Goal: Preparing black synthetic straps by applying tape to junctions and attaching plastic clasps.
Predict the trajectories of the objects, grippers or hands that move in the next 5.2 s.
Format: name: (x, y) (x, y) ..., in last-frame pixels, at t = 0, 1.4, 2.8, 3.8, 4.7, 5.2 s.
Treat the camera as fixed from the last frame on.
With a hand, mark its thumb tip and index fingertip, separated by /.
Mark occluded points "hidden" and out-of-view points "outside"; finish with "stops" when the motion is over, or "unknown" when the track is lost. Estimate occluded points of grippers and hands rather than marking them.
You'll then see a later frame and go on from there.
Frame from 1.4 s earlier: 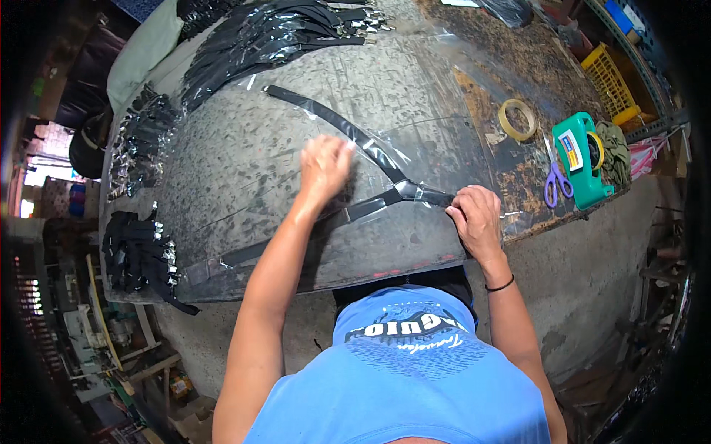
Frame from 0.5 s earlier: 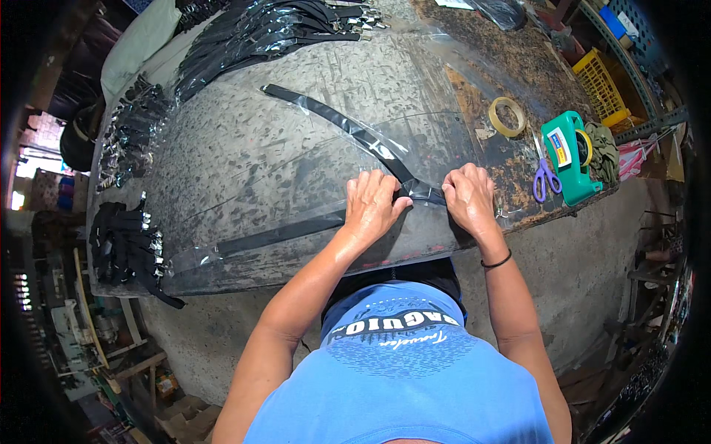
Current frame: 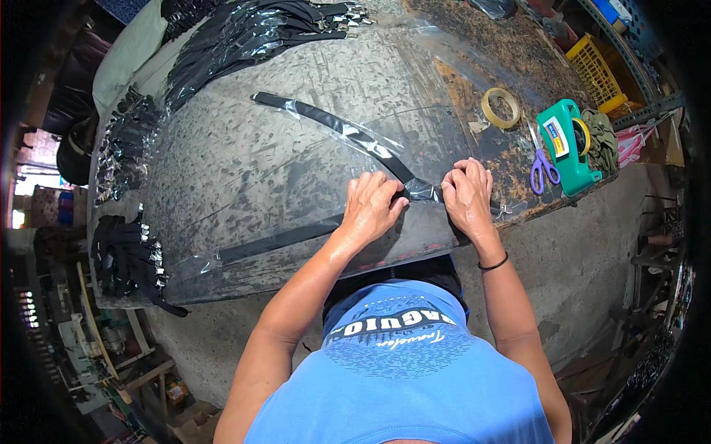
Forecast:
left hand: (402, 203)/(399, 189) (349, 207)/(343, 198) (382, 194)/(374, 193) (387, 190)/(378, 182) (328, 200)/(323, 194) (388, 188)/(381, 183)
right hand: (447, 185)/(451, 183) (441, 195)/(439, 181) (430, 197)/(433, 191) (428, 199)/(431, 193) (437, 195)/(435, 188) (440, 195)/(434, 181)

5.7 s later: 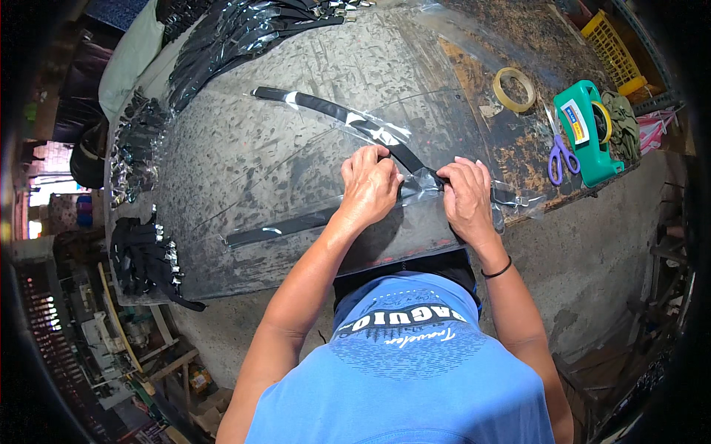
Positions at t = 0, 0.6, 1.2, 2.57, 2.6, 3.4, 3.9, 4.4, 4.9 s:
left hand: (399, 179)/(392, 174) (401, 176)/(394, 170) (325, 97)/(303, 88) (386, 137)/(387, 129) (385, 137)/(386, 130) (414, 154)/(411, 151) (420, 160)/(419, 158) (422, 162)/(422, 157) (398, 211)/(399, 188)
right hand: (451, 187)/(444, 173) (451, 188)/(444, 175) (448, 189)/(442, 178) (450, 186)/(443, 177) (449, 186)/(442, 176) (452, 185)/(447, 171) (455, 185)/(448, 165) stops

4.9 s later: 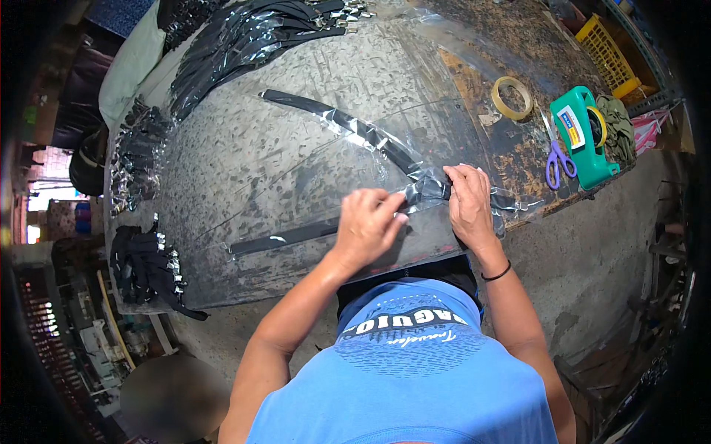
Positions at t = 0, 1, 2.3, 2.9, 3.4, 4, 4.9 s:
left hand: (400, 219)/(400, 197) (406, 231)/(403, 217) (412, 241)/(405, 244) (413, 240)/(405, 243) (419, 246)/(412, 247) (465, 252)/(461, 252) (400, 241)/(402, 223)
right hand: (458, 190)/(449, 168) (497, 170)/(498, 157) (610, 172)/(615, 162) (610, 174)/(611, 164) (587, 210)/(596, 184) (476, 256)/(475, 224) (458, 274)/(464, 269)

